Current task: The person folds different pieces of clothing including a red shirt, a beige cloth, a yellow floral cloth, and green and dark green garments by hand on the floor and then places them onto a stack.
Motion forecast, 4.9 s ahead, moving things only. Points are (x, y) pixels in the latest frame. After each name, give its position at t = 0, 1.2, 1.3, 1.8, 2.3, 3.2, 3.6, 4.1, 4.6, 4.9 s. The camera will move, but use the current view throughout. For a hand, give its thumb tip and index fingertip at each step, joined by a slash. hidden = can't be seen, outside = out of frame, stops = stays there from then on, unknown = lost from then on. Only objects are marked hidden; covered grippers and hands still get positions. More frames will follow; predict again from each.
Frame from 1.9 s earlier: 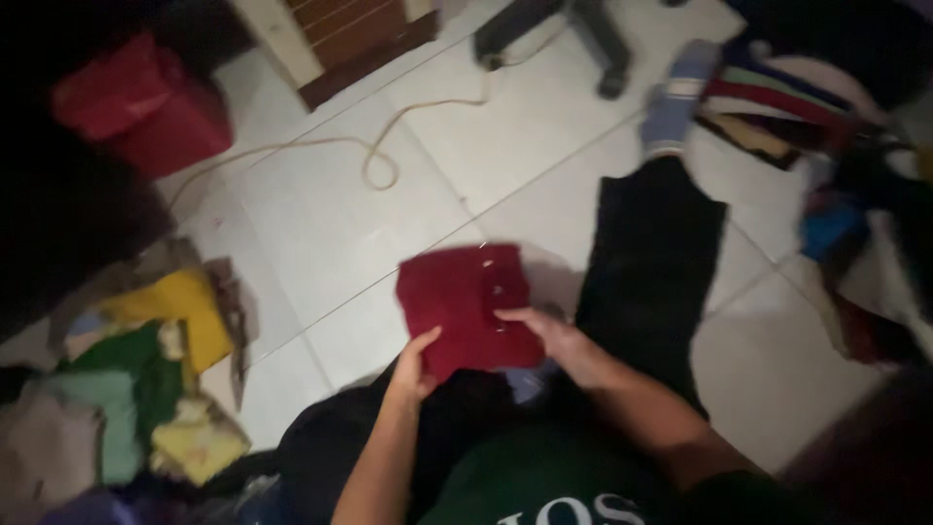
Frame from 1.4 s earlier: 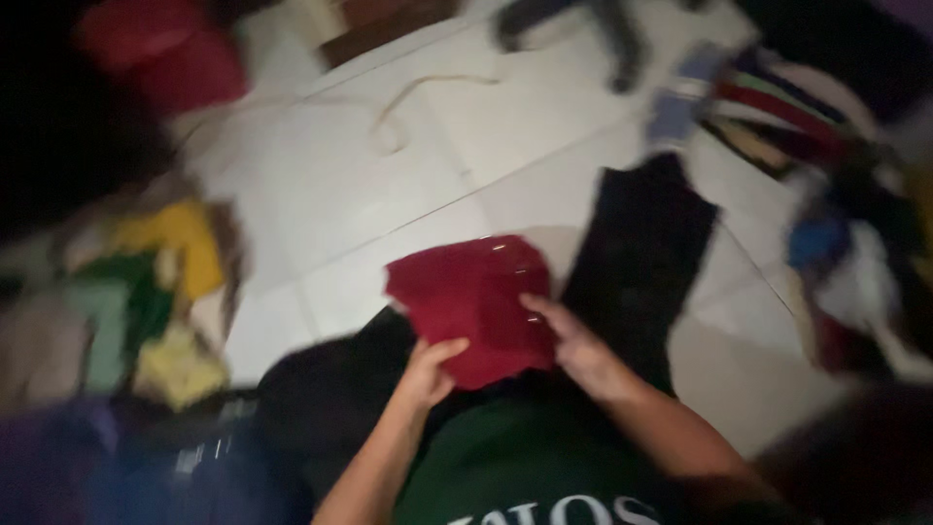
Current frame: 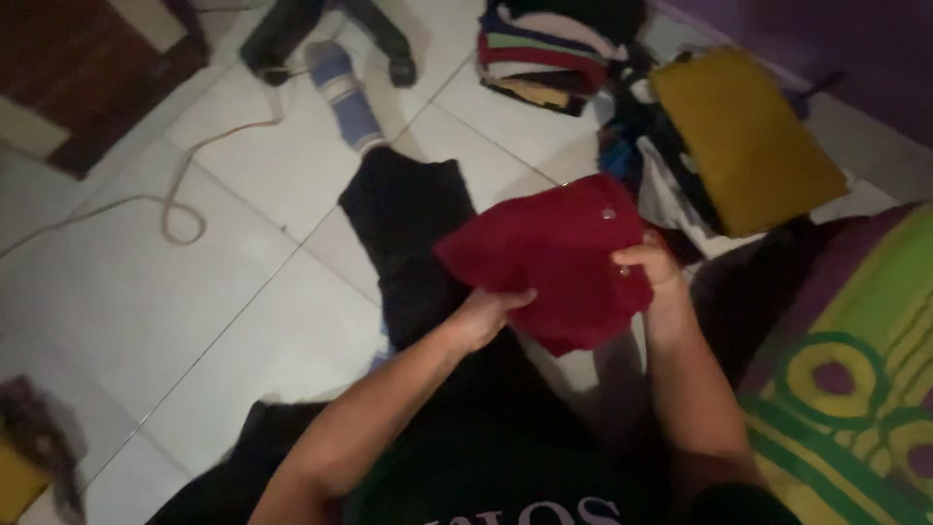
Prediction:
red folded shirt: (554, 262) (600, 257) stops
left hand: (535, 292)/(537, 271) (485, 329)/(487, 307) (478, 337)/(481, 316) (413, 423)/(411, 407) outside outside (91, 501)/(36, 524) outside outside outside
right hand: (630, 259)/(604, 229) (541, 287)/(571, 243) (537, 287)/(565, 244) (560, 311)/(560, 277) (362, 441)/(333, 412) (344, 487)/(326, 474) (372, 408)/(360, 397) (357, 397)/(351, 390) (293, 406)/(292, 382) (160, 512)/(94, 380)

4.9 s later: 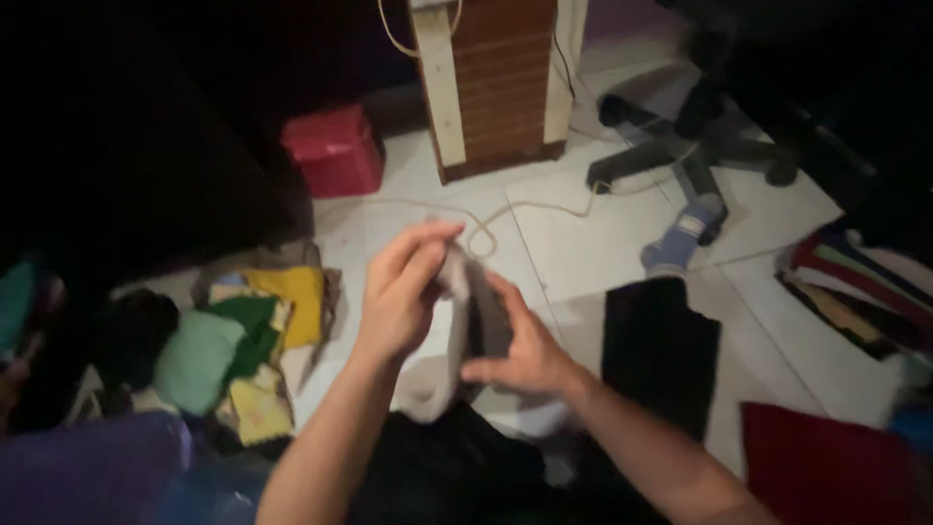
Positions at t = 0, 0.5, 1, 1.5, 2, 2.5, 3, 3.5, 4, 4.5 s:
beige cloth: (459, 328) (526, 366) (466, 367) (420, 375) (407, 427) (421, 458) (447, 459) (458, 460) (454, 447) (487, 463)
left hand: (436, 250)/(454, 234) (487, 269)/(498, 206) (367, 307)/(378, 271) (140, 325)/(136, 317) outside outside outside outside outside outside
right hand: (469, 365)/(489, 272) (551, 342)/(572, 289) (552, 352)/(549, 327) (634, 303)/(623, 285) (608, 430)/(586, 423) (584, 445)/(588, 413) outside/(448, 523) outside (395, 465)/(391, 455) (626, 385)/(615, 377)

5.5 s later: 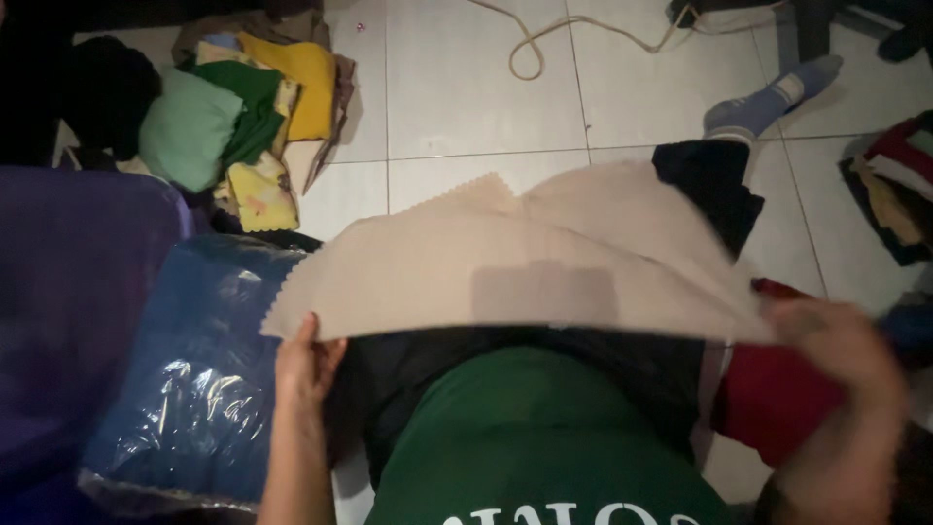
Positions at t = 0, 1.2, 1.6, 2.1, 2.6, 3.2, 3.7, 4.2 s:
beige cloth: (518, 262) (509, 277) (499, 274) (489, 264) (489, 265) (495, 273) (505, 275) (516, 278)
left hand: (308, 312)/(319, 310) (311, 303)/(308, 292) (353, 302)/(351, 288) (400, 308)/(399, 298) (405, 315)/(398, 288) (416, 303)/(418, 302) (444, 335)/(445, 325) (451, 313)/(450, 307)
right hand: (782, 322)/(770, 325) (676, 245)/(687, 238) (530, 330)/(518, 323) (516, 296)/(519, 266) (525, 237)/(524, 229) (462, 358)/(441, 355) (479, 279)/(479, 249) (475, 304)/(472, 291)

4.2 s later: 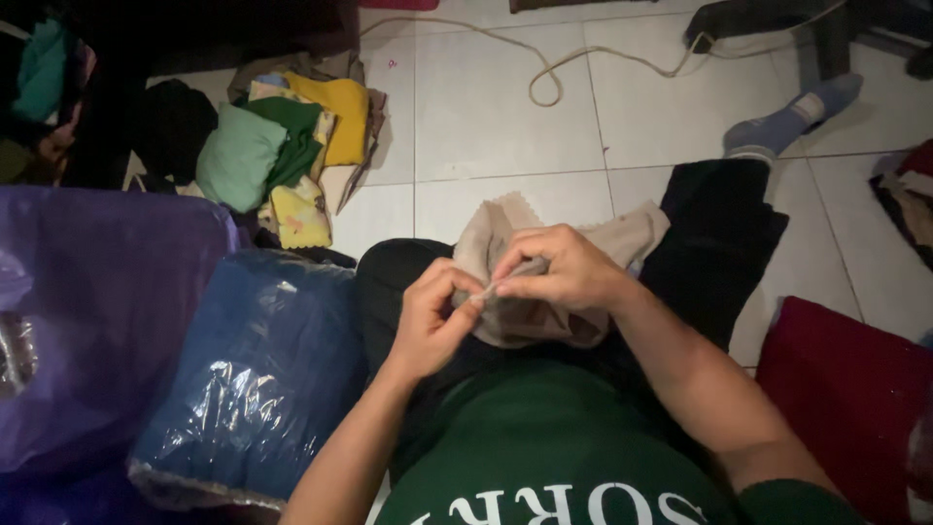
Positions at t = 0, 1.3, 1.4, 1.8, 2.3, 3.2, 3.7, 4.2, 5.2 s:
beige cloth: (539, 270) (622, 119) (628, 123) (600, 59) (627, 8) (594, 154) (599, 143) (588, 124) (556, 164)
left hand: (480, 300)/(479, 295) (327, 108)/(332, 94) (307, 80)/(315, 61) outside outside (441, 213)/(429, 204) (474, 222)/(468, 215) (414, 185)/(411, 181) (447, 155)/(413, 141)

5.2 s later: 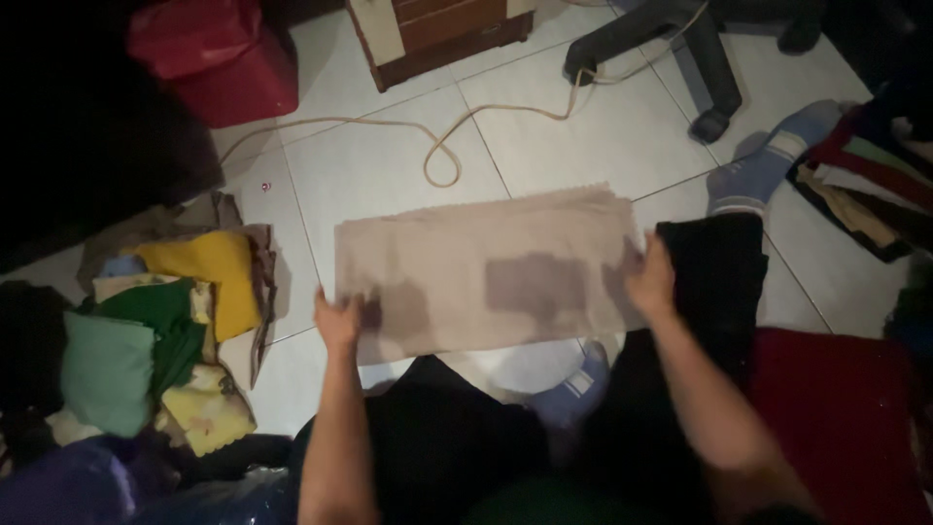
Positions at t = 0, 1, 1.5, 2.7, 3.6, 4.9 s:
beige cloth: (484, 274) (494, 291) (496, 395) (494, 508) (505, 276) (506, 301)
left hand: (361, 293)/(318, 284) (350, 343)/(347, 351) (368, 341)/(327, 324) outside/(284, 487) (414, 353)/(428, 330) (458, 386)/(456, 378)
right hand: (629, 262)/(649, 224) (623, 322)/(629, 320) (591, 310)/(590, 296) (633, 420)/(627, 394) (634, 293)/(628, 292) (591, 310)/(589, 291)

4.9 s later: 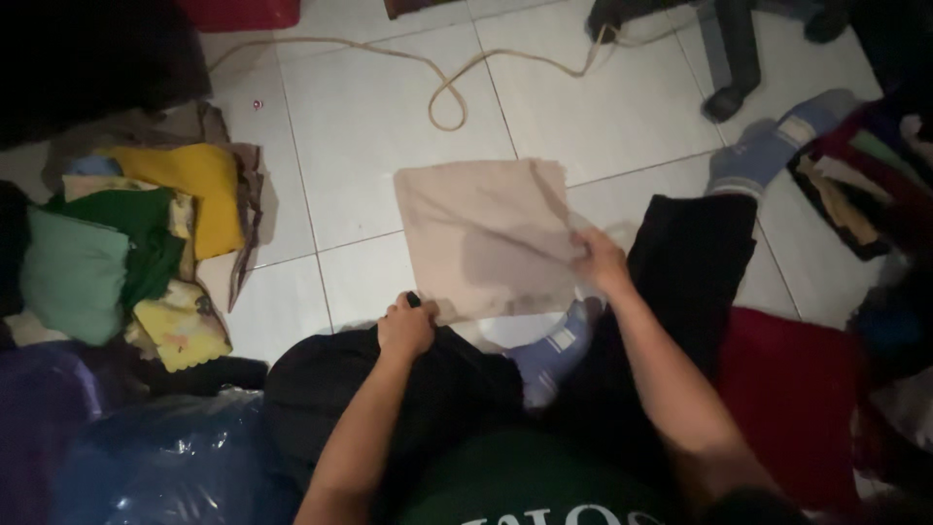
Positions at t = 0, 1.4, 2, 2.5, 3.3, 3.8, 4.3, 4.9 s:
beige cloth: (488, 241) (411, 283) (392, 378) (397, 391) (397, 402) (405, 393) (617, 368) (608, 428)
left hand: (429, 320)/(429, 312) (296, 293)/(296, 271) (317, 465)/(322, 449) (333, 482)/(314, 486) (305, 453)/(311, 442) (358, 409)/(374, 383) (603, 498)/(646, 457) (529, 379)/(570, 363)
right hand: (572, 260)/(574, 241) (507, 234)/(498, 224) (493, 347)/(497, 349) (492, 351)/(492, 349) (492, 373)/(465, 338) (481, 361)/(471, 367) (632, 379)/(593, 345) (710, 426)/(629, 376)

